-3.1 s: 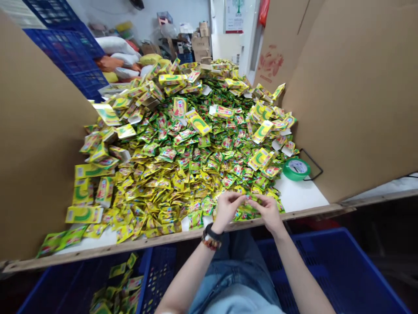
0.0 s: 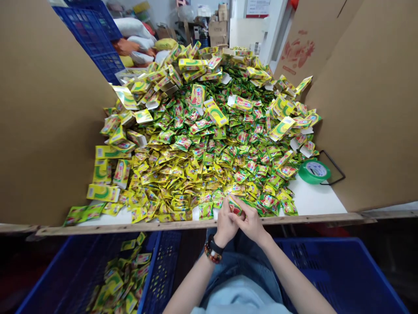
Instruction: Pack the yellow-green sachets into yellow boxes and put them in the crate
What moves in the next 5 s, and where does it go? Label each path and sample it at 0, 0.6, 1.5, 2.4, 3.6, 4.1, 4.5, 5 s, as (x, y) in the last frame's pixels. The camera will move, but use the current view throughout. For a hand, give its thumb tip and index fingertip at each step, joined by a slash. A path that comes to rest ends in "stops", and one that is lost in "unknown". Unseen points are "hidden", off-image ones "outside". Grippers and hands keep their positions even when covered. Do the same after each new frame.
small yellow box: (284, 160) (284, 160) (284, 160) (284, 160) (284, 160) (286, 155) (260, 176) (250, 209)
bunch of yellow-green sachets: hidden hidden hidden (266, 188) (261, 191) (303, 213) (302, 205) (260, 195)
left hand: (241, 211)/(234, 199) (242, 215)/(236, 198) (147, 228)/(141, 224) (262, 191)/(260, 189) (263, 193)/(258, 192) (290, 157)/(286, 154) (262, 186)/(258, 170) (251, 214)/(252, 195)
right hand: (231, 213)/(228, 197) (239, 215)/(235, 199) (270, 190)/(262, 185) (272, 191)/(273, 189) (264, 195)/(264, 192) (305, 213)/(304, 208) (301, 204)/(301, 200) (264, 194)/(259, 193)

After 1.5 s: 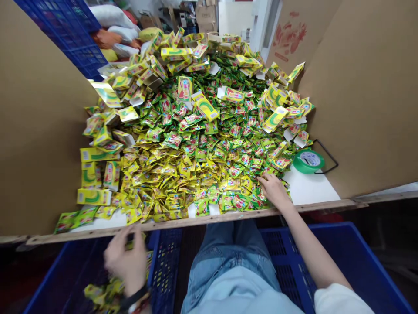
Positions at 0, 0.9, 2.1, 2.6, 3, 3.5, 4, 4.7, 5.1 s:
small yellow box: (278, 152) (278, 152) (278, 152) (280, 148) (254, 170) (245, 204) stops
bunch of yellow-green sachets: hidden (259, 182) (255, 186) (296, 204) (295, 197) (253, 190) hidden hidden hidden
left hand: (140, 231)/(134, 228) (255, 185)/(254, 183) (257, 187)/(252, 187) (283, 150)/(279, 146) (255, 181)/(251, 164) (247, 209)/(246, 190) (247, 210)/(241, 191) stops
right hand: (264, 184)/(257, 179) (265, 185)/(267, 182) (258, 189)/(258, 186) (298, 204)/(298, 200) (294, 195)/(295, 191) (258, 189)/(253, 188) (248, 196)/(247, 187) (241, 204)/(236, 195) (241, 208)/(236, 194)

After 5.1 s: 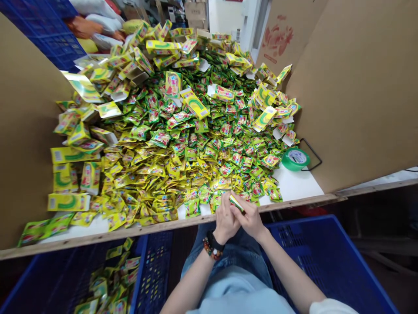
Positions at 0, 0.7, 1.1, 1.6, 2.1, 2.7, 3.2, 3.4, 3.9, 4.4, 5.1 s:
small yellow box: (271, 160) (271, 160) (271, 160) (271, 160) (271, 160) (259, 176) (238, 203) (239, 205) (240, 208) (236, 209) (236, 205)
bunch of yellow-green sachets: hidden (261, 182) (261, 183) (240, 189) (269, 188) (292, 180) (250, 192) (254, 202) (248, 196) hidden hidden
right hand: (232, 207)/(227, 194) (259, 186)/(262, 175) (264, 182)/(263, 179) (250, 190)/(247, 191) (273, 186)/(271, 179) (292, 183)/(291, 178) (253, 196)/(243, 195) (254, 198)/(243, 199) (250, 198)/(242, 195) (247, 202)/(230, 184) (241, 198)/(242, 181)

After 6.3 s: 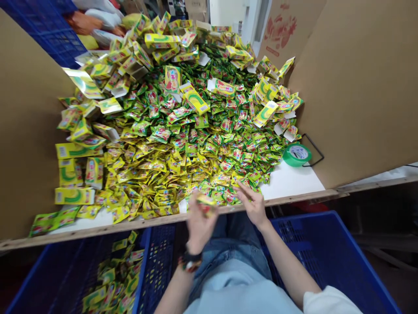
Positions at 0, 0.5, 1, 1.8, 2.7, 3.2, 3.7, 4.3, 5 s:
small yellow box: (195, 99) (195, 99) (195, 99) (195, 99) (209, 98) (227, 191) (226, 197) (231, 199) (228, 205)
bunch of yellow-green sachets: hidden hidden (240, 183) (240, 193) (253, 191) (235, 181) hidden hidden hidden
left hand: (206, 207)/(192, 194) (193, 198)/(197, 193) (204, 190)/(207, 187) (216, 167)/(217, 168) (209, 111)/(205, 109) (228, 198)/(227, 177) (236, 201)/(224, 184) (236, 203)/(228, 188) (234, 202)/(228, 187)
right hand: (237, 193)/(234, 183) (234, 179)/(229, 175) (241, 178)/(239, 178) (237, 190)/(235, 187) (251, 185)/(249, 181) (239, 178)/(234, 177) (228, 190)/(221, 184) (234, 192)/(231, 181) (225, 204)/(220, 194)

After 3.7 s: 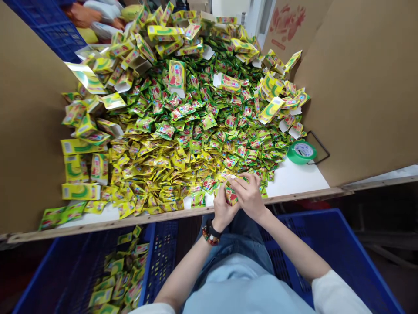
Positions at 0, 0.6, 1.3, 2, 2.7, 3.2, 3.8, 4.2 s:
bunch of yellow-green sachets: hidden hidden hidden hidden (246, 181) (236, 185) (246, 177) (268, 178)
left hand: (240, 197)/(228, 180) (240, 199)/(232, 185) (238, 198)/(233, 183) (217, 189)/(217, 189) (233, 197)/(229, 191) (227, 187)/(223, 189) unknown
right hand: (233, 186)/(225, 180) (239, 188)/(235, 178) (230, 201)/(225, 191) (239, 182)/(239, 177) (245, 179)/(244, 170) (239, 186)/(244, 183) (247, 179)/(244, 177) (273, 178)/(270, 176)

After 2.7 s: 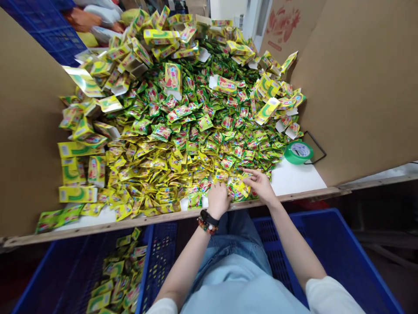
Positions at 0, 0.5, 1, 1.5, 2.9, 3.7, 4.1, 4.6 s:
small yellow box: (267, 110) (267, 110) (267, 110) (267, 110) (238, 199) (236, 198) (236, 199) (204, 213)
bunch of yellow-green sachets: (242, 182) (232, 186) (242, 179) (264, 179) (246, 188) hidden hidden hidden
left hand: (230, 198)/(226, 193) (223, 188)/(220, 190) unknown
right hand: (242, 180)/(241, 171) (235, 188)/(240, 184) (243, 180)/(241, 178) (268, 179)/(267, 177) (251, 188)/(244, 189) (238, 191)/(239, 175) (233, 194)/(228, 185) (227, 215)/(219, 199)

